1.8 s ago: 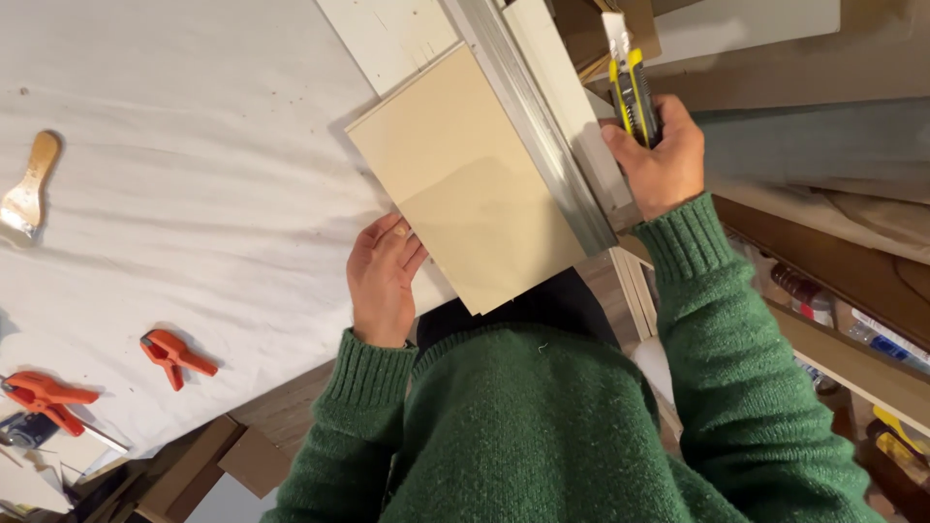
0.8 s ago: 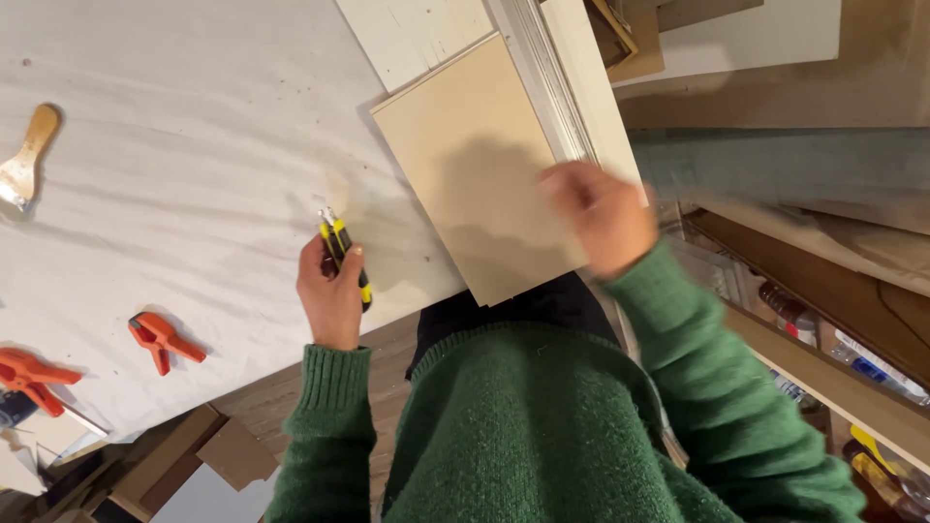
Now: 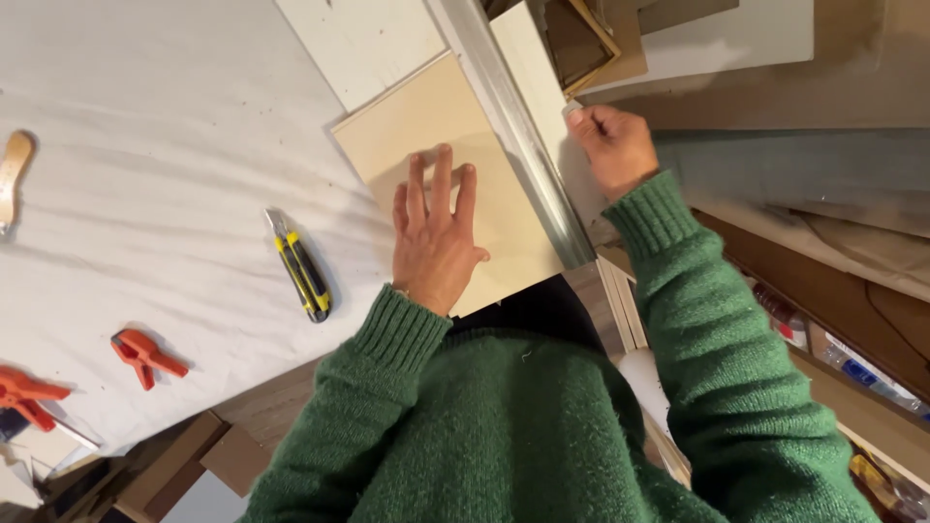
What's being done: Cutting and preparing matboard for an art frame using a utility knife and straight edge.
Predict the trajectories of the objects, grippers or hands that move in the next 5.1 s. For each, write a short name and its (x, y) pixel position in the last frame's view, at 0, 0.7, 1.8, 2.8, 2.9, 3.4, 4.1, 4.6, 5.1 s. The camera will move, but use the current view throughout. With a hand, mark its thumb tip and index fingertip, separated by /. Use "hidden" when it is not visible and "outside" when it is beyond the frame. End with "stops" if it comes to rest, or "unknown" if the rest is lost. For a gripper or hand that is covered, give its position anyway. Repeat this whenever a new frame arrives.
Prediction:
yellow and black utility knife: (299, 267) (299, 267) (397, 290) (597, 95) (592, 83) (582, 83) (618, 211) (715, 237) (819, 106)
aluminum straight edge: (514, 128) (514, 128) (514, 128) (496, 100) (501, 101) (508, 102) (508, 83) (490, 67) (504, 266)
white matboard strip: (543, 102) (549, 85) (549, 85) (549, 85) (549, 85) (549, 85) (549, 85) (549, 85) (626, 117)
left hand: (487, 256)/(466, 165) (470, 224)/(458, 154) (471, 145)/(454, 130) (569, 5)/(522, 2) (571, 5)/outside (569, 18)/outside (555, 16)/outside outside unknown
right hand: (571, 115)/(571, 135) (547, 231)/(539, 251) (419, 322)/(411, 287) (595, 172)/(593, 107) (593, 164)/(588, 99) (594, 163)/(577, 105) (658, 282)/(631, 227) (693, 274)/(730, 260) (734, 160)/(753, 157)

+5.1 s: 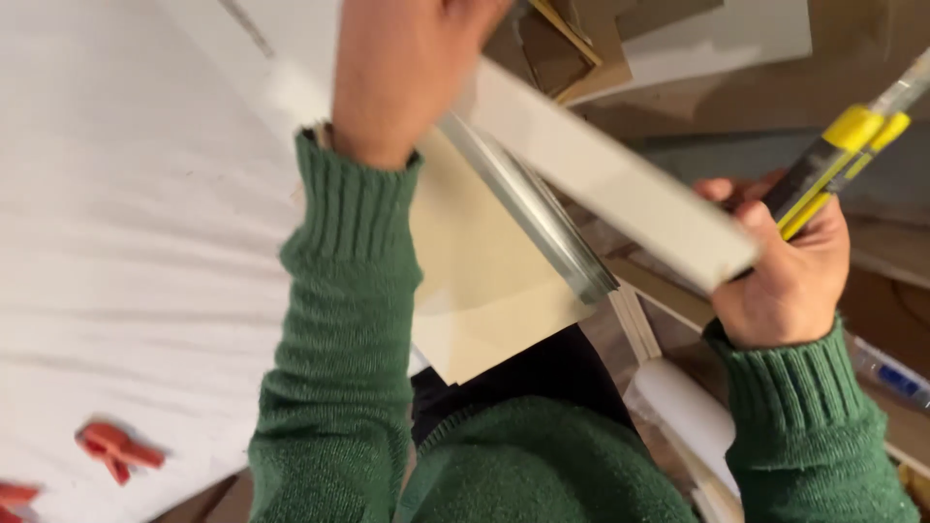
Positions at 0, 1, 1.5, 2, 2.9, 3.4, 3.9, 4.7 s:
yellow and black utility knife: (831, 167) (328, 441) (285, 398) (240, 371) (235, 406) stops
aluminum straight edge: (487, 163) (487, 163) (487, 163) (487, 163) (487, 163) (487, 163) (540, 165) (341, 276)
beige paper sheets: (468, 254) (468, 254) (468, 254) (468, 254) (468, 254) (468, 254) (464, 274) (479, 238)
white matboard strip: (603, 174) (385, 520) (458, 480) (375, 419) hidden hidden hidden hidden
right hand: (733, 213)/(755, 209) (383, 408)/(394, 387) (349, 339)/(361, 332) (312, 313)/(330, 306) (315, 355)/(320, 333) (616, 301)/(635, 289) (640, 256)/(647, 238) (434, 353)/(440, 321)

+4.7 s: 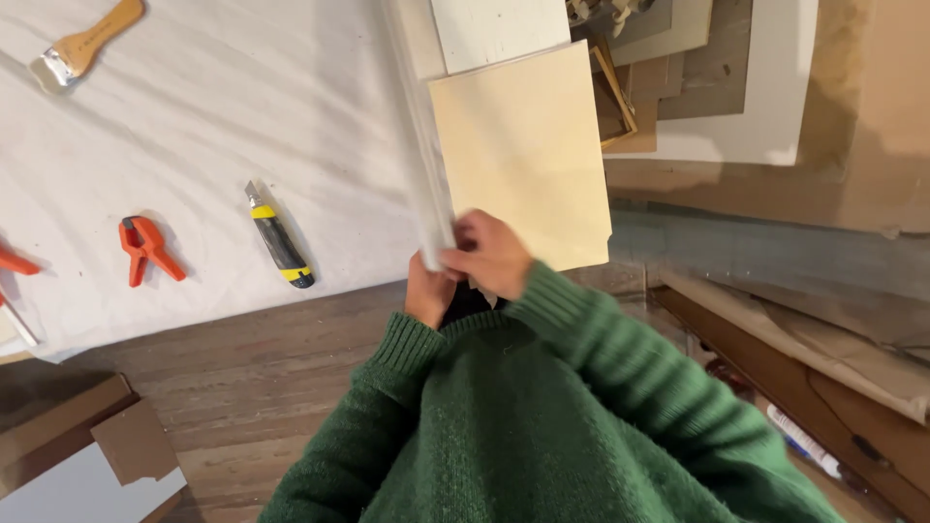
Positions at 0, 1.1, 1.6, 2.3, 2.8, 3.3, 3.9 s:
aluminum straight edge: (417, 131) (269, 20) stops
beige paper sheets: (523, 157) (479, 108) (691, 217) (320, 120) (42, 77) (84, 52) (107, 44)
mounted photo with white border: hidden (428, 121) (428, 121) (428, 121) (522, 114) (520, 173) (531, 161)
left hand: (457, 250)/(457, 244) (495, 204)/(496, 196) (536, 366)/(582, 350) (354, 216)/(371, 201) (121, 186)/(126, 162) (146, 161)/(156, 144) (158, 150)/(179, 141)
right hand: (446, 255)/(454, 234) (631, 200)/(629, 191) (643, 250)/(606, 237) (606, 175)/(591, 161) (609, 132)/(609, 132) (607, 209)/(594, 201) (608, 199)/(587, 163)

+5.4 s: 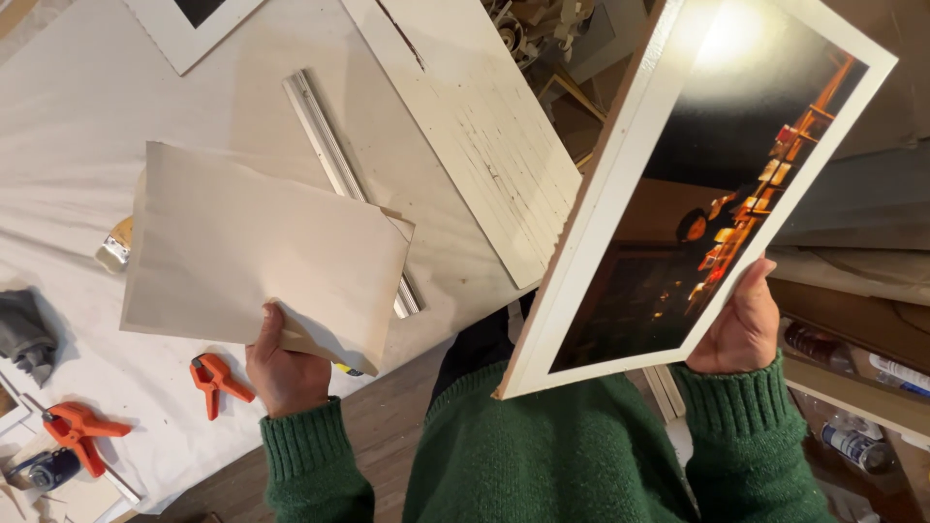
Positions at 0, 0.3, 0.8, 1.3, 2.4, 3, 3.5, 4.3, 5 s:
beige paper sheets: (262, 259) (263, 255) (234, 251) (243, 251) (238, 227) (336, 221) (391, 230) (474, 334) (452, 312)
mounted photo with white border: (697, 203) (641, 190) (551, 176) (557, 201) (540, 177) (490, 161) stops
left hand: (264, 308)/(274, 290) (263, 309)/(270, 291) (240, 307)/(240, 285) (248, 304)/(251, 284) (242, 287)/(246, 265) (321, 280)/(322, 264) (375, 286)/(367, 261) (422, 328)/(434, 322) (352, 341)/(355, 315)
right hand: (770, 263)/(721, 246) (722, 261)/(699, 223) (585, 250)/(585, 234) (656, 234)/(653, 236) (558, 280)/(567, 245) (498, 328)/(483, 295) (544, 270)/(531, 252) (515, 253)/(502, 226) (559, 252)/(559, 240)

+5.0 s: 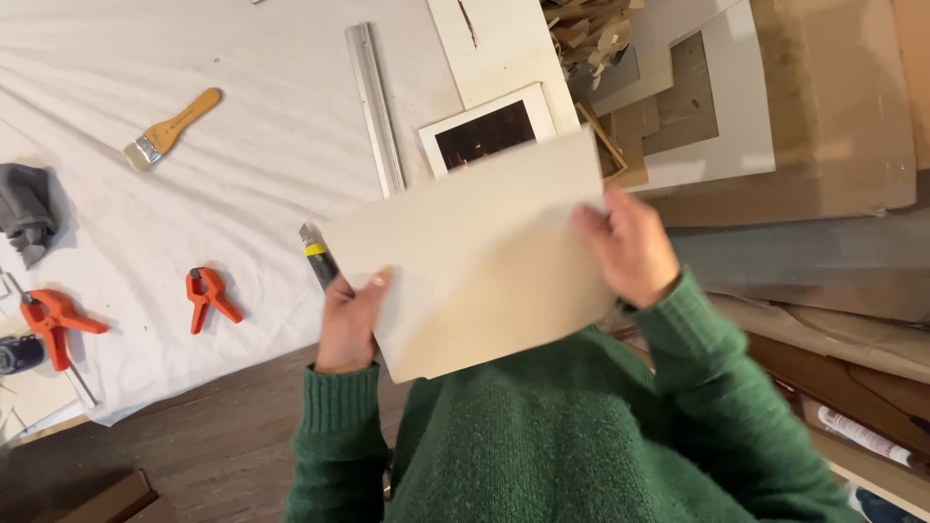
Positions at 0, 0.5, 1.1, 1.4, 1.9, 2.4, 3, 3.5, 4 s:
aluminum straight edge: (378, 119) (378, 119) (378, 119) (378, 119) (378, 119) (408, 87) (365, 70) (376, 55) (366, 53)
beige paper sheets: (472, 259) (525, 301) (487, 322) (503, 312) (812, 262) (640, 393) (647, 390) (684, 218) (552, 147)
left hand: (374, 273)/(379, 253) (440, 275)/(450, 265) (401, 304)/(409, 300) (424, 295)/(429, 285) (456, 255)/(461, 252) (454, 152)/(443, 115) (422, 128)/(406, 94) (424, 133)/(411, 99) (422, 133)/(420, 114)
right hand: (578, 213)/(578, 207) (594, 236)/(605, 195) (594, 295)/(588, 287) (584, 305)/(571, 296) (806, 278)/(786, 271) (665, 420)/(659, 429) (669, 426)/(669, 434) (686, 290)/(674, 280) (585, 225)/(573, 229)

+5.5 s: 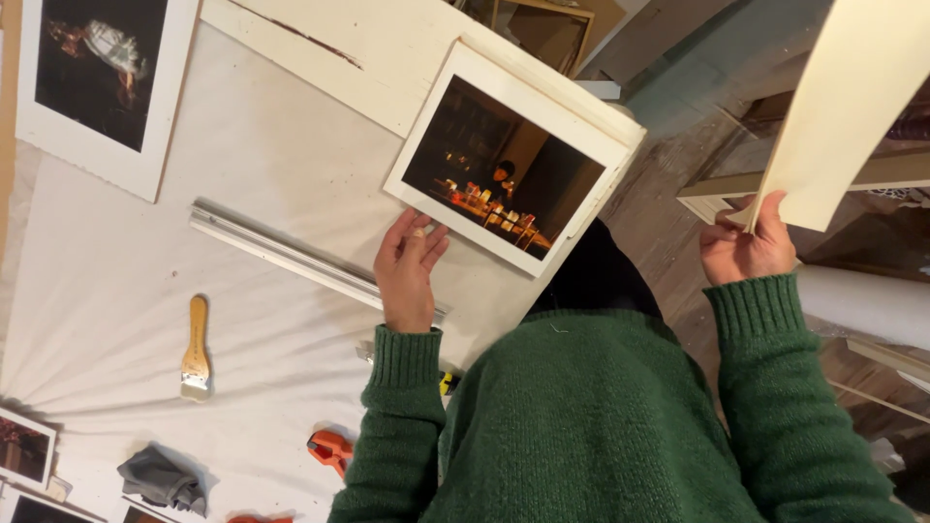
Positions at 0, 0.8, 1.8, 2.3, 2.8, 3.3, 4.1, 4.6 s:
beige paper sheets: (850, 109) (557, 175) (533, 175) stops
mounted photo with white border: (503, 164) (446, 100) (446, 100) (446, 100) (446, 100) (446, 100) hidden hidden
left hand: (415, 231)/(414, 210) (406, 223)/(417, 209) (406, 216)/(396, 196) (409, 210)/(399, 197) (417, 209)/(400, 199) (413, 207)/(405, 200) (415, 202)/(401, 195) (418, 200)/(403, 194)
right hand: (785, 190)/(760, 199) (632, 229)/(623, 240) (662, 200)/(669, 172) (671, 198)/(675, 175) (668, 199)/(677, 181) (664, 186)/(664, 186) stops

